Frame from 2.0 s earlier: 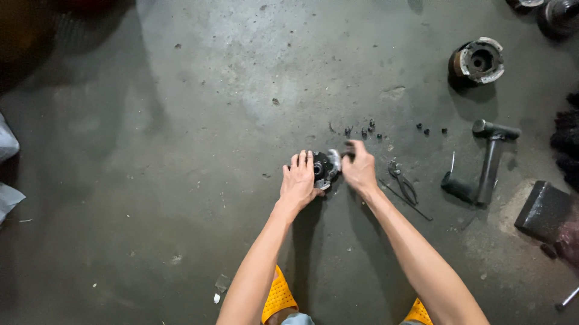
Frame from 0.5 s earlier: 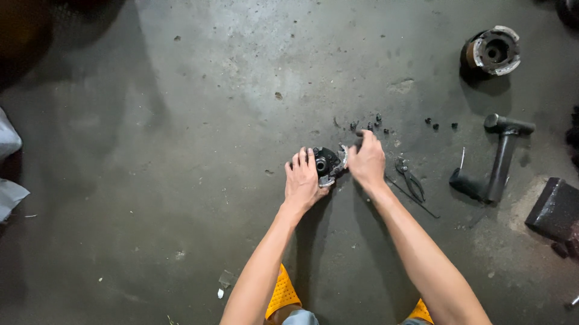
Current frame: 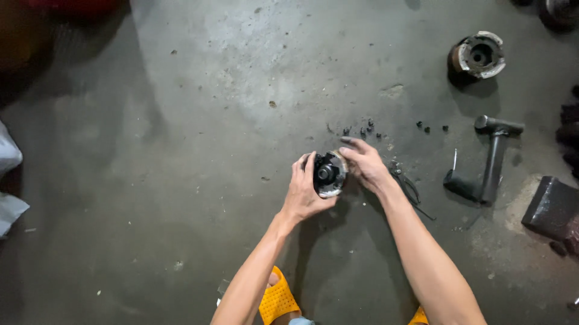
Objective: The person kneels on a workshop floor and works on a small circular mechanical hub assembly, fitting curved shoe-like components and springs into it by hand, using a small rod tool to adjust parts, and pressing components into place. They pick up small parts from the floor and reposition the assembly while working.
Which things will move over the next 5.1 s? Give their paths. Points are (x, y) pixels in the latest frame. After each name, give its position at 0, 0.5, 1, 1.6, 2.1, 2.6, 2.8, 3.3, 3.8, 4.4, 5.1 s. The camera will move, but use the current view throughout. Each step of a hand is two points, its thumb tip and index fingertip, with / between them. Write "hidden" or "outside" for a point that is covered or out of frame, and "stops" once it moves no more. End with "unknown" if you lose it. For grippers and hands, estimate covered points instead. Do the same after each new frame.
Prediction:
round clutch hub assembly with curved shoes: (327, 173) (339, 157) (322, 168) (315, 171) (319, 169) (321, 171) (321, 171) (322, 168) (324, 168) (327, 166) (329, 169)
small black rubber damper: (378, 135) (378, 135) (378, 135) (378, 135) (361, 138) (328, 160) (326, 161) hidden hidden hidden hidden
left hand: (333, 196)/(312, 153) (350, 188)/(329, 132) (317, 192)/(328, 150) (324, 191)/(302, 155) (327, 191)/(305, 153) (328, 190)/(307, 152) (326, 190)/(307, 152) (329, 190)/(306, 151) (329, 192)/(310, 149) (329, 184)/(314, 146) (334, 193)/(315, 151)
right hand: (343, 150)/(339, 146) (347, 166)/(344, 132) (346, 156)/(350, 149) (340, 155)/(351, 158) (360, 142)/(362, 134) (329, 162)/(326, 154) (328, 165)/(326, 156) (341, 154)/(343, 141) (343, 160)/(342, 145) (344, 160)/(352, 150) (375, 138)/(375, 127)

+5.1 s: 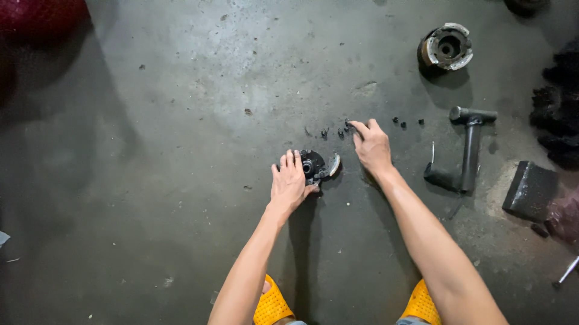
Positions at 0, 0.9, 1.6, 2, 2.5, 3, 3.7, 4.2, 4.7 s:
round clutch hub assembly with curved shoes: (310, 168) (304, 169) (305, 168) (304, 168) (305, 167) (308, 167) (310, 163) (311, 156) (311, 156)
black-handled pliers: (384, 177) (384, 177) (384, 177) (384, 177) (384, 177) (384, 177) (384, 177) (376, 167) (396, 125)
small dark spring: (324, 135) (324, 135) (324, 135) (324, 135) (324, 135) (324, 135) (324, 135) (311, 132) (298, 130)
small black rubber damper: (346, 129) (314, 157) hidden hidden hidden hidden hidden hidden hidden
left hand: (317, 191)/(295, 151) (315, 190)/(294, 150) (315, 191)/(294, 151) (315, 190)/(294, 150) (316, 190)/(295, 150) (316, 189)/(296, 149) (310, 184)/(295, 150) (330, 138)/(316, 131) (298, 131)/(295, 124)
right hand: (354, 134)/(353, 123) (318, 162)/(315, 155) (320, 161)/(318, 154) (323, 162)/(316, 159) (318, 159)/(320, 153) (341, 153)/(340, 142) (329, 153)/(321, 144) (371, 171)/(384, 162) (392, 124)/(389, 127)

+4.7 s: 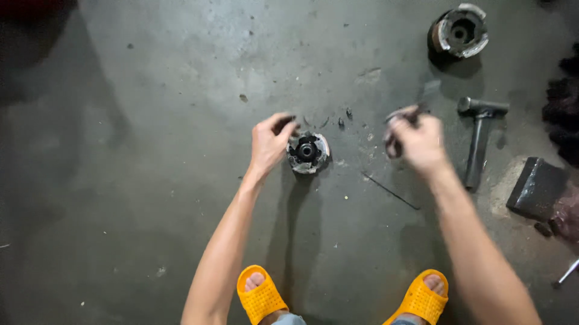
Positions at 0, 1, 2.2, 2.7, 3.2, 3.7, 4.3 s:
round clutch hub assembly with curved shoes: (308, 152) (308, 152) (308, 152) (308, 152) (294, 146) stops
black-handled pliers: (400, 123) (316, 180) (317, 180) (338, 149) (328, 158) (320, 162) (326, 152)
small dark spring: (295, 124) (302, 171) (301, 166) (290, 164) (299, 157) hidden hidden
left hand: (294, 125)/(292, 117) (302, 180)/(307, 170) (299, 168)/(303, 162) (288, 165)/(289, 163) (302, 160)/(300, 156) stops
right hand: (396, 120)/(392, 124) (311, 188)/(317, 195) (313, 187)/(317, 192) (333, 154)/(323, 159) (324, 165)/(321, 171) (318, 167)/(317, 174) (323, 153)/(327, 156)

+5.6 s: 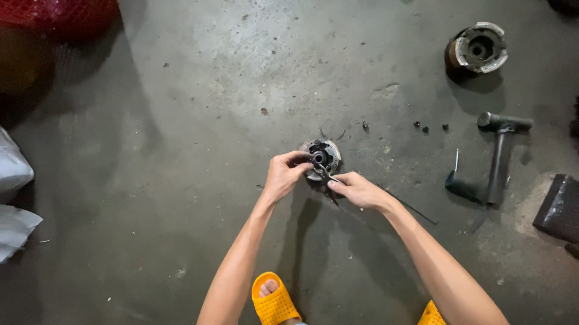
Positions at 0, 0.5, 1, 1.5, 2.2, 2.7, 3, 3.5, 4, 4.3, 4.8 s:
round clutch hub assembly with curved shoes: (320, 158) (320, 158) (320, 158) (320, 158) (320, 158) (320, 158) (320, 158) (320, 159) (319, 159) (319, 160) (339, 161)
black-handled pliers: (327, 178) (328, 180) (331, 184) (349, 146) (346, 172) (334, 172) (339, 170) (353, 168) (344, 169) (334, 175) (412, 144)
small dark spring: (313, 162) (316, 174) (319, 176) (292, 188) (327, 171) (324, 173) (330, 177) (324, 172) hidden hidden hidden
left hand: (309, 164)/(310, 155) (313, 178)/(317, 169) (317, 179)/(322, 171) (295, 189)/(294, 185) (324, 171)/(324, 167) (324, 176)/(327, 171) (328, 180)/(328, 178) (326, 175)/(324, 171) (327, 177)/(324, 171) (328, 180)/(324, 172) (334, 157)/(332, 146)
right hand: (330, 184)/(327, 188) (327, 187)/(330, 191) (323, 194)/(337, 200) (342, 159)/(344, 159) (338, 176)/(340, 166) (333, 182)/(334, 170) (340, 179)/(340, 171) (351, 176)/(350, 183) (342, 178)/(341, 180) (337, 181)/(343, 185) (391, 150)/(390, 147)

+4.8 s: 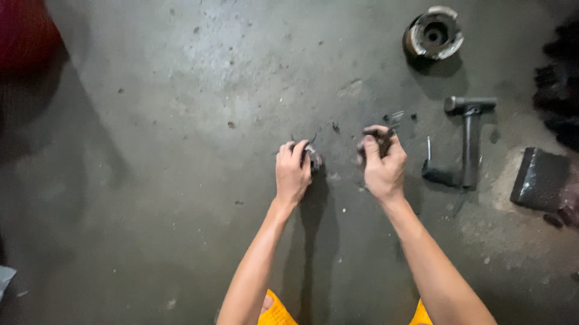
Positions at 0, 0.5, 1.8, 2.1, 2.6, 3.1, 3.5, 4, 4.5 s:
round clutch hub assembly with curved shoes: (311, 161) (285, 170) (285, 170) (285, 170) (285, 170) (291, 163) (290, 158) (292, 158) (295, 162)
black-handled pliers: (384, 132) (343, 164) (311, 186) (311, 181) (320, 136) (329, 169) (332, 168) (317, 167) (315, 161)
small dark spring: (336, 127) (316, 137) (294, 187) (295, 182) (280, 193) (291, 161) (296, 168) hidden hidden
left hand: (309, 154)/(305, 143) (315, 140)/(313, 132) (296, 186)/(300, 176) (297, 183)/(298, 171) (282, 188)/(282, 185) (293, 163)/(288, 159) (301, 171)/(299, 167) (306, 171)/(301, 164) (307, 172)/(304, 165)
right hand: (363, 141)/(362, 138) (343, 167)/(341, 170) (304, 201)/(315, 204) (303, 194)/(312, 201) (320, 144)/(325, 150) (328, 178)/(319, 183) (330, 175)/(325, 183) (317, 171)/(319, 171) (316, 167)/(324, 173)

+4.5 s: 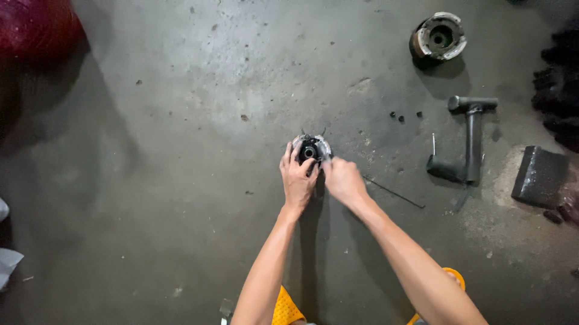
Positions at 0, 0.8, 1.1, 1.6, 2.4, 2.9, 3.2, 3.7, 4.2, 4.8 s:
round clutch hub assembly with curved shoes: (309, 153) (309, 149) (309, 149) (309, 151) (316, 153) (326, 172) (325, 170) (323, 173) (326, 175) (330, 192)
black-handled pliers: (325, 157) (315, 157) (314, 157) (338, 146) (379, 142) (395, 150) stops
thin metal rod tool: (394, 192) (394, 192) (394, 192) (394, 192) (379, 175) (370, 164) (338, 166) (328, 177) (323, 182) hidden
left hand: (317, 166)/(314, 160) (318, 169)/(308, 155) (317, 171)/(312, 155) (320, 173)/(310, 156) (325, 176)/(312, 154) (329, 197)/(309, 154) (298, 178)/(291, 165) (314, 180)/(303, 162) (315, 178)/(308, 168) (317, 176)/(315, 174)
right hand: (327, 162)/(334, 168) (319, 163)/(318, 151) (317, 162)/(317, 153) (334, 159)/(336, 156) (374, 147)/(386, 140) (373, 179)/(381, 170) (341, 171)/(340, 166) (338, 181)/(341, 177) (333, 187)/(335, 183) (321, 185)/(323, 182)

